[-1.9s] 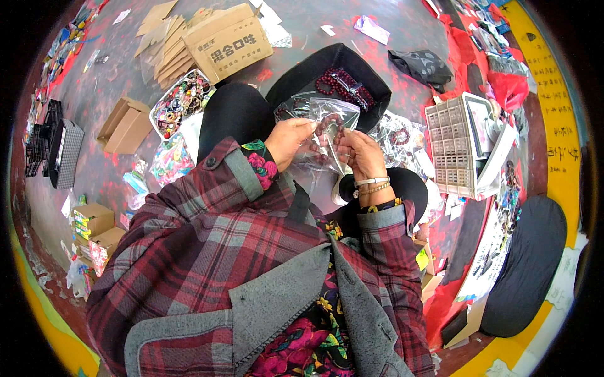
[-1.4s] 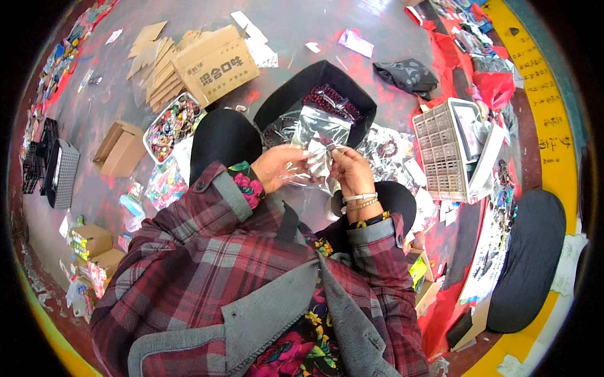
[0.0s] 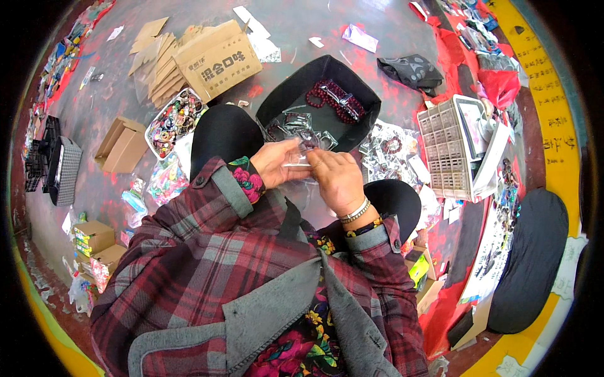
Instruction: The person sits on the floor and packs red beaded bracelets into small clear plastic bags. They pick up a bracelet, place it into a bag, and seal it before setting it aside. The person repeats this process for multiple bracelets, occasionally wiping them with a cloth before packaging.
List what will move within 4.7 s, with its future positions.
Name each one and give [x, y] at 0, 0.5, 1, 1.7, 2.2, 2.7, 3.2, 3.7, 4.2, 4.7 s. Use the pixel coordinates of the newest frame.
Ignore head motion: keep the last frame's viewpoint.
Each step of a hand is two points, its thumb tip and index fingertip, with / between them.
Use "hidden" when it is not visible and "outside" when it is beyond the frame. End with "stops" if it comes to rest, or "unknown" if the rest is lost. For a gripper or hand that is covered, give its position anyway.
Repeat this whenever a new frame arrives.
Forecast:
clear plastic bag with red bead bracelet: [304, 154] [330, 136] [317, 132] [349, 161] [326, 151] [324, 152] [330, 155] stops
left hand: [297, 136]/[313, 147] [290, 122]/[300, 132] [300, 135]/[309, 136] [310, 139]/[331, 143] [306, 135]/[328, 141] [302, 130]/[330, 137] [307, 137]/[329, 140] [309, 141]/[323, 145] [309, 149]/[314, 149] [311, 153]/[316, 148]
right hand: [317, 168]/[312, 153] [373, 144]/[368, 140] [366, 141]/[360, 134] [377, 143]/[370, 141] [352, 149]/[348, 150] [345, 148]/[343, 147] [352, 143]/[348, 143] stops

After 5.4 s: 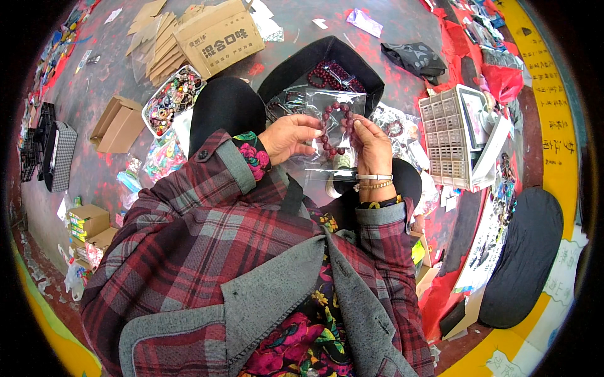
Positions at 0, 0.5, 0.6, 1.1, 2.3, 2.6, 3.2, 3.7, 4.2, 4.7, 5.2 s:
clear plastic bag with red bead bracelet: [336, 130] [329, 134] [325, 129] [317, 97] [317, 105] [316, 110] [446, 159] [417, 181] [408, 177] hidden hidden
left hand: [318, 131]/[323, 126] [321, 137]/[328, 133] [317, 130]/[324, 127] [305, 106]/[312, 98] [286, 87]/[295, 84] [279, 86]/[291, 78] [281, 92]/[301, 98] [291, 99]/[306, 106] [296, 103]/[309, 111] [291, 98]/[308, 106] [152, 82]/[160, 88]
right hand: [356, 121]/[352, 115] [353, 122]/[351, 117] [361, 118]/[361, 112] [339, 124]/[335, 117] [334, 130]/[333, 124] [331, 126]/[327, 112] [448, 174]/[447, 172] [404, 181]/[407, 187] [396, 176]/[384, 173] [391, 158]/[389, 157] [343, 159]/[346, 154]

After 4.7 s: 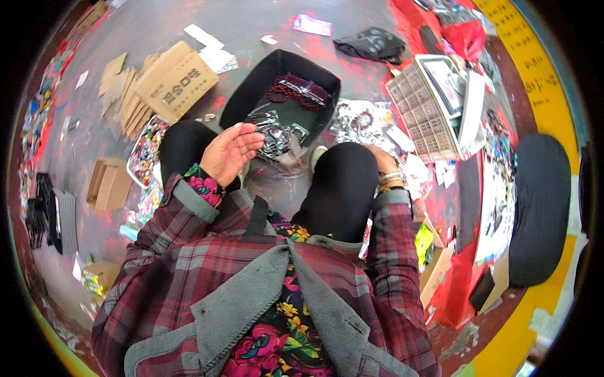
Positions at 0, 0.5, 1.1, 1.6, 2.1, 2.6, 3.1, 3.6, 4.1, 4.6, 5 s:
red bead bracelet: [277, 94] [277, 94] [277, 94] [277, 94] [277, 94] [277, 94] [268, 107] hidden hidden hidden [258, 133]
small clear plastic packet: hidden hidden hidden hidden [305, 92] [305, 92] [305, 92] [305, 92] [312, 93] [312, 92] [276, 109]
left hand: [235, 126]/[253, 128] [120, 143]/[127, 147] [184, 208]/[188, 212] [163, 102]/[168, 105] [272, 106]/[269, 105] [280, 115]/[285, 106] [280, 115]/[283, 109] [292, 111]/[292, 108] [311, 92]/[302, 94] [302, 95]/[301, 94] [257, 121]/[255, 121]
right hand: [364, 152]/[362, 151] [304, 168]/[307, 162] [307, 167]/[309, 159] [291, 181]/[294, 174] [292, 201]/[293, 200] [303, 178]/[299, 172] [308, 165]/[302, 159] [309, 167]/[305, 160] [308, 167]/[304, 160] [306, 171]/[304, 165] [289, 188]/[287, 182]

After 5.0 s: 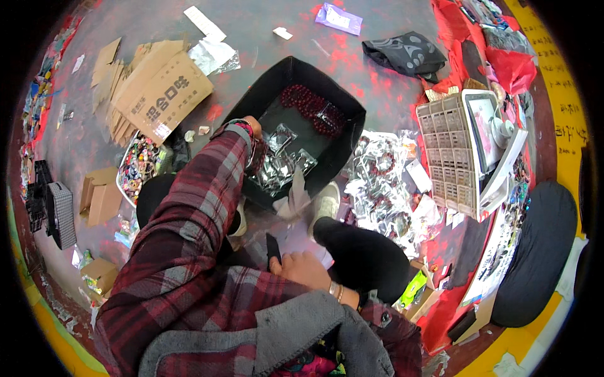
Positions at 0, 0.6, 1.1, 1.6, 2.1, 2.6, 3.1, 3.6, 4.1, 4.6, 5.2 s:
red bead bracelet: [257, 154] [255, 96] [204, 150] [216, 137] [196, 123] [245, 158] [280, 188] [274, 189] [275, 184] [278, 177] [286, 184]
mauve wiping cloth: [293, 198] [298, 192] [296, 189] [288, 153] [269, 159] [281, 224] [334, 159] [320, 150] [320, 155] [319, 161] [328, 160]
left hand: [257, 137]/[256, 136] [243, 100]/[233, 102] [185, 134]/[191, 152] [210, 133]/[220, 135] [198, 146]/[208, 119] [234, 249]/[282, 201] [253, 149]/[253, 203] [266, 137]/[276, 181] [267, 149]/[273, 186] [267, 141]/[273, 176] [278, 159]/[281, 189]
right hand: [280, 270]/[279, 260] [287, 211]/[292, 210] [301, 182]/[307, 184] [321, 148]/[322, 157] [317, 159]/[305, 159] [268, 210]/[254, 171] [289, 176]/[290, 152] [281, 169]/[279, 155] [295, 166]/[279, 152] [317, 148]/[303, 131] [321, 157]/[311, 139]

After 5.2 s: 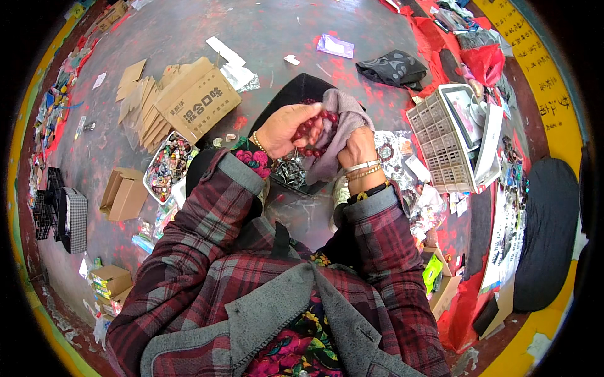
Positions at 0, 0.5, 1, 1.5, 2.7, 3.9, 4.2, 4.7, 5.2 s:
red bead bracelet: [316, 132] [313, 131] [309, 137] [306, 135] [306, 140] [308, 128] [313, 128] [316, 127] [315, 121]
mauve wiping cloth: [341, 127] [337, 126] [338, 122] [333, 117] [330, 133] [336, 121] [334, 138] [339, 129] [338, 124]
left hand: [314, 104]/[316, 124] [311, 103]/[316, 121] [315, 107]/[315, 125] [311, 105]/[311, 125] [318, 115]/[320, 115] [311, 104]/[316, 114] [307, 100]/[317, 113] [314, 106]/[324, 119] [305, 98]/[317, 109]

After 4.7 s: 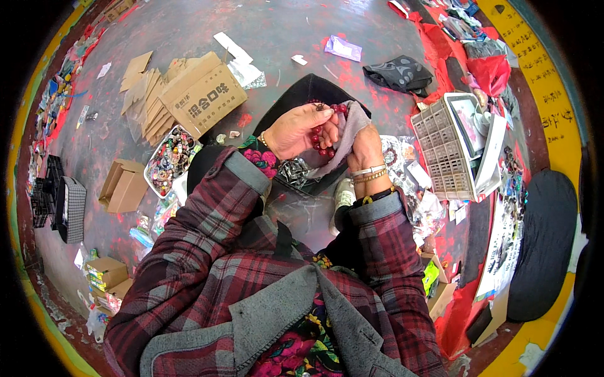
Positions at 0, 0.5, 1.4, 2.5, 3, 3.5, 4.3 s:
red bead bracelet: [327, 129] [326, 123] [326, 143] [318, 124] [320, 138] [316, 145] [321, 142]
mauve wiping cloth: [349, 132] [349, 127] [349, 137] [347, 124] [339, 144] stops
left hand: [326, 108]/[336, 121] [317, 100]/[330, 111] [326, 111]/[334, 134] [315, 97]/[323, 117] [324, 108]/[326, 129] [328, 114]/[327, 135] [328, 112]/[330, 133]
right hand: [352, 106]/[336, 113] [348, 104]/[331, 108] [349, 116]/[342, 115] [345, 117]/[343, 104] [354, 110]/[341, 110] [346, 116]/[337, 114] [350, 113]/[340, 115]

